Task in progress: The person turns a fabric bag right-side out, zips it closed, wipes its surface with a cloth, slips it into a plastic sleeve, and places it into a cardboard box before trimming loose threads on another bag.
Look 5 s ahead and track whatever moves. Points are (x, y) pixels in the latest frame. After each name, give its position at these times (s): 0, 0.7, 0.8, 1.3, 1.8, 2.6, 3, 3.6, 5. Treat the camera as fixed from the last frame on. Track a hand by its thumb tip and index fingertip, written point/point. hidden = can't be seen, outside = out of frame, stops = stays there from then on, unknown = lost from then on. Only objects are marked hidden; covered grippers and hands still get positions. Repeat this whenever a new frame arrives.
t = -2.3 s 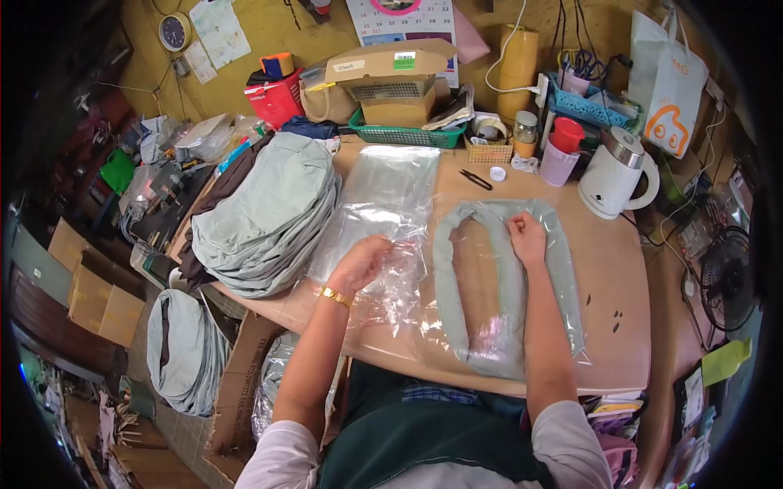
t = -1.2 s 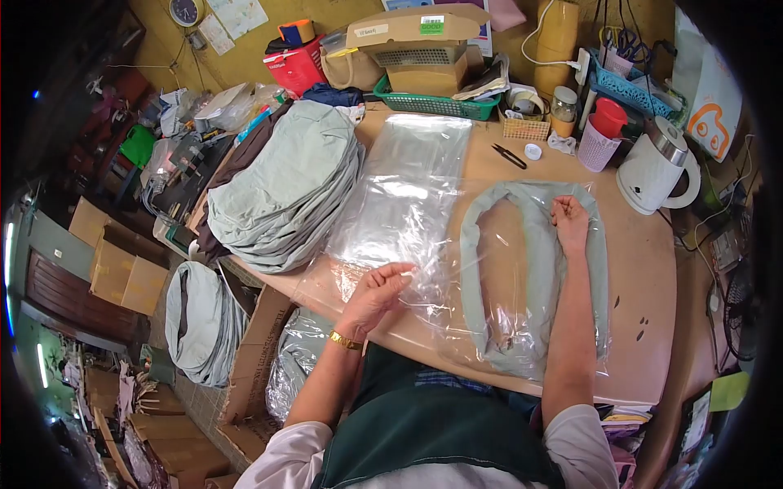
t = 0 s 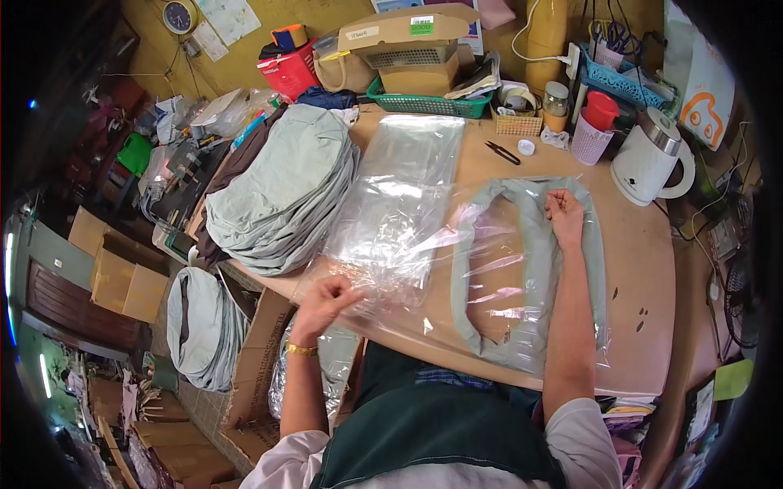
pale green fabric bag: (533, 271) (535, 270) (533, 270) (529, 274) (523, 279) (352, 338) (263, 356) (307, 358) (303, 359)
clear plastic sleeve: (471, 269) (482, 270) (480, 269) (484, 272) (480, 276) (365, 326) (263, 371) (300, 374) (294, 370)
pale green bag with brown lining pulled out: (281, 171) (281, 171) (281, 171) (281, 171) (281, 171) (281, 171) (281, 171) (281, 171) (340, 184)
black thread snips: (503, 153) (503, 153) (503, 153) (503, 153) (503, 153) hidden hidden hidden (577, 199)
left hand: (360, 294)/(354, 296) (393, 216)/(391, 212) (388, 215)/(385, 206) (417, 241)/(409, 209) (418, 270)/(402, 238) (260, 325)/(262, 316) (255, 416)/(255, 414) (295, 418)/(294, 423) (416, 269)/(420, 245)
right hand: (547, 195)/(547, 196) (545, 195)/(545, 196) (546, 195)/(546, 196) (515, 207)/(522, 196) (534, 263)/(547, 237) (497, 290)/(500, 270) (285, 336)/(277, 328) (333, 381)/(331, 368) (562, 212)/(563, 217)

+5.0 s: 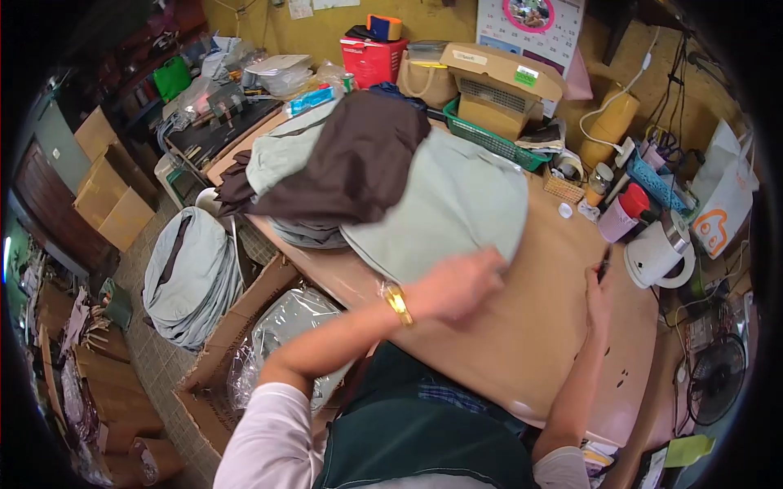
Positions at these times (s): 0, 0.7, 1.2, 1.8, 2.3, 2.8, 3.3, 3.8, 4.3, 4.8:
pale green bag with brown lining pulled out: (410, 183) (502, 331) (513, 339) (510, 340) (518, 347) (518, 347) (514, 351) (522, 351) (534, 347) (530, 354)
black thread snips: (603, 265) (591, 317) (576, 318) (558, 289) (558, 328) (555, 330) (568, 317) (579, 325) (600, 312) (563, 289)
left hand: (490, 282)/(496, 262) (481, 363)/(492, 327) (445, 318)/(438, 304) (513, 300)/(504, 277) (524, 300)/(520, 311) (528, 302)/(521, 315) (500, 280)/(487, 274) (501, 274)/(499, 260) (507, 242)/(505, 225) (491, 223)/(497, 222)
right hand: (590, 272)/(589, 276) (579, 318)/(577, 317) (565, 317)/(567, 318) (544, 284)/(546, 278) (541, 328)/(554, 318) (535, 325)/(548, 322) (559, 318)/(570, 313) (570, 322)/(575, 321) (584, 307)/(587, 304) (538, 278)/(548, 285)

